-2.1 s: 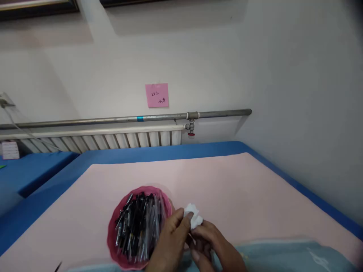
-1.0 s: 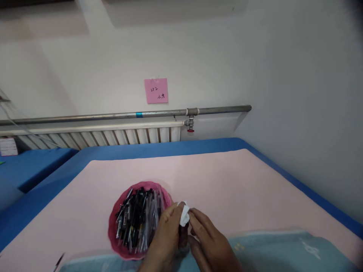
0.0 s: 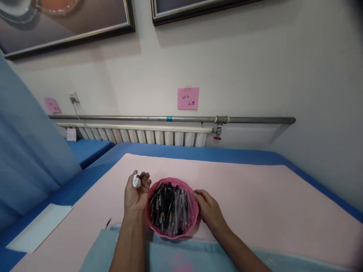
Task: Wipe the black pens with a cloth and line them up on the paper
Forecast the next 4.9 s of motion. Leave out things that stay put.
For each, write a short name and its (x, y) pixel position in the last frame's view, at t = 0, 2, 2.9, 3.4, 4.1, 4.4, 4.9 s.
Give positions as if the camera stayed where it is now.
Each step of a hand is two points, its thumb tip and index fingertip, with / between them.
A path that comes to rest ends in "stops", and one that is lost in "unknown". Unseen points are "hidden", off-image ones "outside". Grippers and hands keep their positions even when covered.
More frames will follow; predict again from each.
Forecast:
crumpled white cloth: (137, 181) (173, 188) (172, 190) (125, 176) (152, 185) (172, 190) (177, 196)
pink basket of pen parts: (172, 209) (152, 199) (152, 199) (154, 200) (178, 204) stops
left hand: (139, 171)/(139, 175) (167, 174)/(176, 185) (168, 172)/(171, 190) (128, 175)/(129, 175) (151, 184)/(152, 187) (174, 190)/(175, 191) (178, 197)/(177, 196)
right hand: (196, 192)/(193, 195) (260, 186)/(244, 189) (262, 181)/(243, 197) (187, 204)/(185, 202) (196, 195)/(200, 207) (199, 195)/(199, 203) (187, 206)/(187, 204)

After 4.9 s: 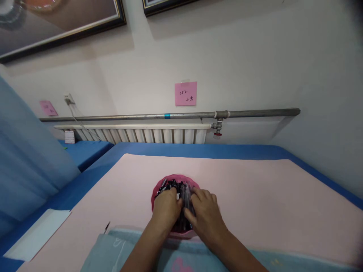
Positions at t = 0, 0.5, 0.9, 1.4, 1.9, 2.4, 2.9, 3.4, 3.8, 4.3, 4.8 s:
crumpled white cloth: (178, 196) (178, 198) (180, 198) (186, 205) (182, 202) (159, 186) (160, 187) (165, 190) (160, 190) (175, 199) (176, 198)
clear pen barrel: hidden (187, 193) (215, 182) (221, 180) (215, 185) (191, 204) (186, 201) (187, 204) (197, 198) (199, 195) (206, 191)
thin black pen refill: hidden hidden hidden (196, 201) (191, 195) (165, 177) (165, 177) (170, 179) (195, 195) (199, 191) (207, 187)
left hand: (179, 197)/(177, 196) (180, 199)/(177, 200) (186, 199)/(184, 205) (193, 207)/(192, 213) (192, 200)/(189, 206) (165, 171)/(164, 172) (166, 171)/(164, 172) (171, 174)/(170, 178) (168, 176)/(169, 181) (181, 204)/(179, 204) (181, 202)/(184, 200)
right hand: (188, 206)/(187, 204) (190, 199)/(190, 203) (209, 183)/(208, 188) (216, 181)/(214, 186) (211, 186)/(210, 191) (196, 213)/(193, 219) (195, 216)/(192, 221) (194, 216)/(191, 220) (195, 205)/(194, 208) (198, 199)/(198, 202) (203, 192)/(203, 198)

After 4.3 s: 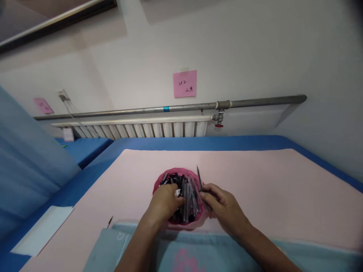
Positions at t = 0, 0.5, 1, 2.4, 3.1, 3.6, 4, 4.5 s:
crumpled white cloth: (177, 193) (177, 191) (184, 198) stops
clear pen barrel: (201, 187) (208, 184) (214, 182) (212, 182) (212, 181) (211, 182) (210, 182) (195, 195)
thin black pen refill: (201, 184) (209, 180) (219, 179) (216, 179) (216, 178) (215, 179) (213, 179) (196, 188)
black pen end cap: hidden hidden (196, 195) (195, 194) (195, 193) (195, 194) (196, 197) (192, 222)
left hand: (182, 197)/(181, 197) (183, 195)/(185, 193) (198, 198)/(195, 194) (199, 194)/(194, 193) (198, 193)/(193, 193) (196, 194)/(193, 193) (199, 194)/(194, 197) (199, 192)/(191, 194)
right hand: (200, 191)/(200, 195) (205, 185)/(206, 190) (212, 182)/(209, 185) (207, 182)/(204, 185) (207, 187)/(201, 182) (206, 184)/(202, 186) (204, 184)/(207, 194) (190, 201)/(197, 208)

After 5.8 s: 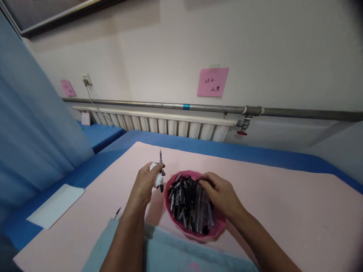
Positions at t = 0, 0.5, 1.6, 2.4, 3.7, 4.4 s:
crumpled white cloth: (157, 177) (161, 178) (161, 179) (171, 186) (187, 195) (170, 180)
clear pen barrel: (161, 171) (164, 171) (165, 171) (178, 176) (194, 185) (173, 173)
black pen grip sleeve: hidden hidden hidden (195, 177) (200, 173) (175, 161)
left hand: (163, 162)/(164, 166) (166, 163)/(166, 168) (169, 165)/(169, 171) (180, 173)/(180, 180) (198, 182)/(194, 191) (177, 168)/(177, 175)
right hand: (202, 180)/(198, 183) (197, 199)/(192, 200) (197, 196)/(190, 197) (193, 177)/(191, 178) (201, 171)/(203, 165) (205, 174)/(205, 176)

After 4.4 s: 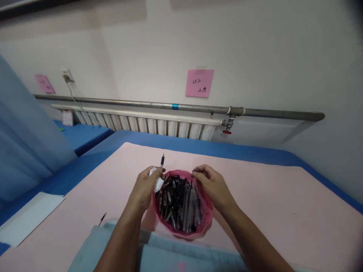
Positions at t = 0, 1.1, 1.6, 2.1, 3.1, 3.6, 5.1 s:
crumpled white cloth: (158, 181) (155, 182) (157, 182) (157, 183) (171, 195) (172, 196) (175, 199)
clear pen barrel: (160, 173) (158, 174) (159, 175) (161, 175) (180, 183) (180, 183) (184, 185)
black pen grip sleeve: (162, 161) (160, 161) (162, 163) (163, 163) (184, 174) (185, 175) (188, 177)
left hand: (165, 168)/(165, 175) (161, 168)/(162, 173) (163, 169)/(163, 177) (164, 170)/(163, 178) (183, 182)/(179, 190) (183, 183)/(180, 191) (187, 185)/(181, 192)
right hand: (192, 173)/(191, 174) (179, 197)/(177, 200) (178, 198)/(178, 201) (179, 194)/(178, 198) (195, 171)/(191, 167) (198, 169)/(198, 165) (195, 168)/(196, 165)

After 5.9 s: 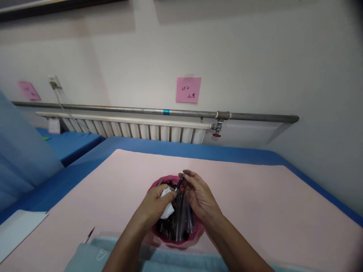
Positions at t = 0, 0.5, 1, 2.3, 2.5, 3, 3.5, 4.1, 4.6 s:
crumpled white cloth: (167, 206) (170, 204) (175, 203) (171, 198) (172, 202) (169, 203) (169, 196) (141, 186) (146, 187)
clear pen barrel: (175, 191) (176, 192) (179, 191) (174, 186) (176, 187) (175, 192) (175, 191) (142, 177) (148, 178)
black pen grip sleeve: (179, 183) (180, 183) (182, 181) (177, 177) (180, 178) (179, 182) (179, 182) (144, 163) (150, 166)
silver pen tip cone: (182, 176) (182, 176) (185, 174) (179, 170) (182, 171) (182, 176) (182, 176) (144, 157) (151, 159)
left hand: (178, 191)/(173, 199) (179, 188)/(176, 198) (181, 186)/(179, 196) (176, 183)/(176, 190) (179, 183)/(176, 193) (178, 187)/(176, 195) (175, 187)/(179, 190) (146, 170)/(148, 173) (151, 172)/(152, 175)
right hand: (184, 175)/(186, 171) (185, 174)/(188, 170) (186, 174)/(189, 171) (192, 165)/(187, 162) (187, 171)/(183, 168) (184, 174)/(182, 173) (183, 174)/(182, 175) (187, 173)/(186, 174) (167, 205)/(154, 198)

